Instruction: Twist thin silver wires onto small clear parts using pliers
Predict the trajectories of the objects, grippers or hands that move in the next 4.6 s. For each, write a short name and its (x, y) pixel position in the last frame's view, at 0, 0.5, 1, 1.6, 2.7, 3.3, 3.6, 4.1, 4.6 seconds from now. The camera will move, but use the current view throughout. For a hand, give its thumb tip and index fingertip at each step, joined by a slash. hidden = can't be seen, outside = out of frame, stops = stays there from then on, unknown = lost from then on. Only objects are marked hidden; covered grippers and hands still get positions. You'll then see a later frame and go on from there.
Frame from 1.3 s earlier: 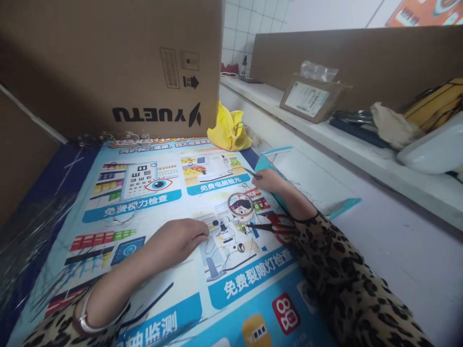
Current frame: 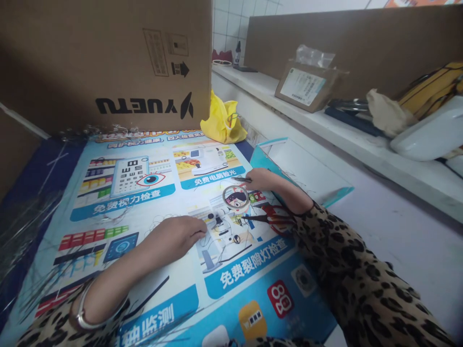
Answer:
dark metal pliers: (245, 179) (255, 198) (262, 193) (256, 180) (205, 180) (186, 176) stops
thin silver wire with small clear part: hidden hidden hidden hidden (199, 193) (181, 187) (183, 192) (182, 191) (179, 194)
left hand: (203, 232)/(206, 236) (203, 232)/(206, 235) (202, 231)/(205, 234) (230, 223)/(235, 229) (195, 191)/(198, 197) (178, 188)/(180, 188) (181, 190)/(180, 190) (180, 187)/(179, 194) (179, 188)/(178, 193)
right hand: (245, 186)/(246, 183) (264, 204)/(262, 201) (259, 199)/(264, 201) (250, 189)/(253, 190) (204, 189)/(206, 190) (187, 189)/(191, 190) (188, 192)/(191, 192) (185, 194)/(189, 192) (181, 196)/(187, 195)

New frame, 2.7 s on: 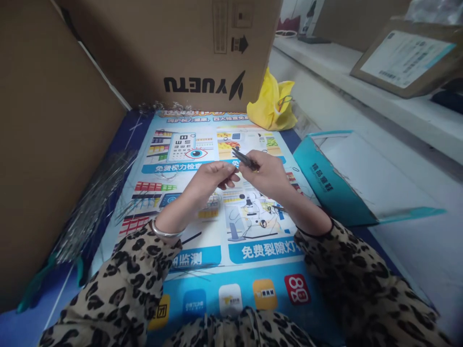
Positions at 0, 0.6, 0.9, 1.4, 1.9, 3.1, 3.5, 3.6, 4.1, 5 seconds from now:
dark metal pliers: (246, 160) (230, 153) (229, 156) (235, 154) (232, 155) (237, 201) (235, 212) (235, 212) (258, 177) (246, 166)
thin silver wire with small clear part: (238, 171) (223, 162) (224, 167) (223, 166) (220, 168) (204, 161) (205, 164) (205, 164) (210, 167) (218, 171)
left hand: (236, 167)/(237, 174) (221, 163)/(222, 163) (222, 165)/(221, 165) (223, 161)/(221, 168) (222, 163)/(219, 167) (202, 157)/(200, 159) (203, 161)/(203, 162) (204, 166)/(204, 167) (237, 231)/(232, 231) (216, 163)/(214, 168)
right hand: (243, 167)/(245, 169) (228, 165)/(232, 167) (228, 168)/(230, 169) (226, 169)/(229, 169) (222, 170)/(226, 171) (240, 207)/(241, 207) (238, 215)/(238, 215) (237, 215)/(239, 214) (252, 187)/(253, 189) (239, 171)/(245, 174)

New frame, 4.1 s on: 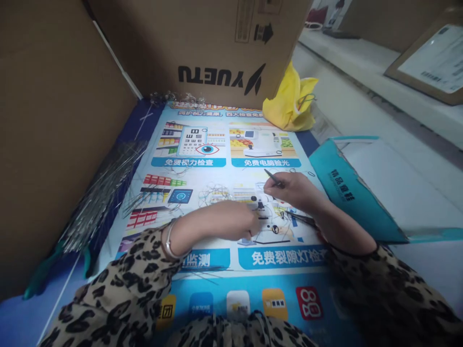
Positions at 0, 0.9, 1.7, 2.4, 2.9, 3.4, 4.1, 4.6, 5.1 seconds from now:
dark metal pliers: (276, 180) (264, 167) (248, 178) (246, 186) (243, 187) (238, 189) stops
thin silver wire with small clear part: (227, 165) (236, 170) (231, 171) (223, 177) (223, 185) (218, 188) stops
left hand: (251, 236)/(246, 236) (234, 162)/(232, 166) (227, 168)/(228, 172) (218, 175)/(218, 182) (215, 183)/(212, 190) (211, 191)/(211, 191) (210, 183)/(210, 189) (212, 186)/(216, 186) (212, 185)/(217, 188)
right hand: (268, 189)/(269, 192) (257, 171)/(261, 175) (246, 181)/(251, 186) (247, 188)/(251, 191) (251, 189)/(251, 190) (247, 190)/(244, 188) (243, 190)/(238, 185) stops

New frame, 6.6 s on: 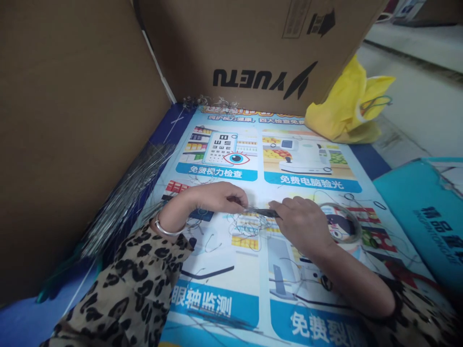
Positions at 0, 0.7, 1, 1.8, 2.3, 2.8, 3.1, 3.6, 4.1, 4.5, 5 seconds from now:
right hand: (278, 211)/(271, 205) (277, 214)/(268, 206) (277, 214)/(268, 206) (276, 212)/(268, 204) (277, 213)/(268, 204) (277, 212)/(268, 204) (274, 211)/(267, 206) (274, 210)/(266, 206) (274, 210)/(267, 204) (281, 208)/(272, 199) (279, 202)/(272, 195)

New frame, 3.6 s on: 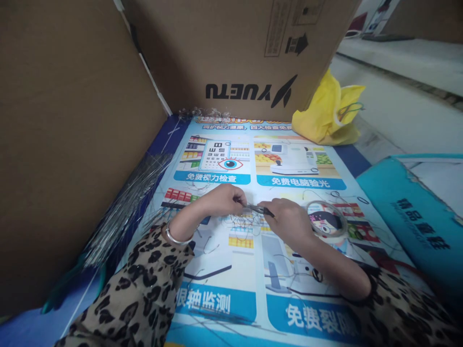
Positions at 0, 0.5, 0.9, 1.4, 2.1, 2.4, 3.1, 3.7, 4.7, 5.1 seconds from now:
dark metal pliers: (261, 210) (262, 209) (261, 210) (256, 206) (257, 205) (253, 204) (255, 202) (257, 200) (260, 201) (262, 201)
right hand: (267, 211)/(260, 208) (267, 211)/(261, 205) (273, 208)/(265, 201) (270, 203)/(264, 196) (270, 199)/(264, 195) (267, 200)/(261, 194) (267, 198)/(263, 192) (270, 198)/(266, 192) (266, 203)/(261, 198) (265, 202)/(261, 199)

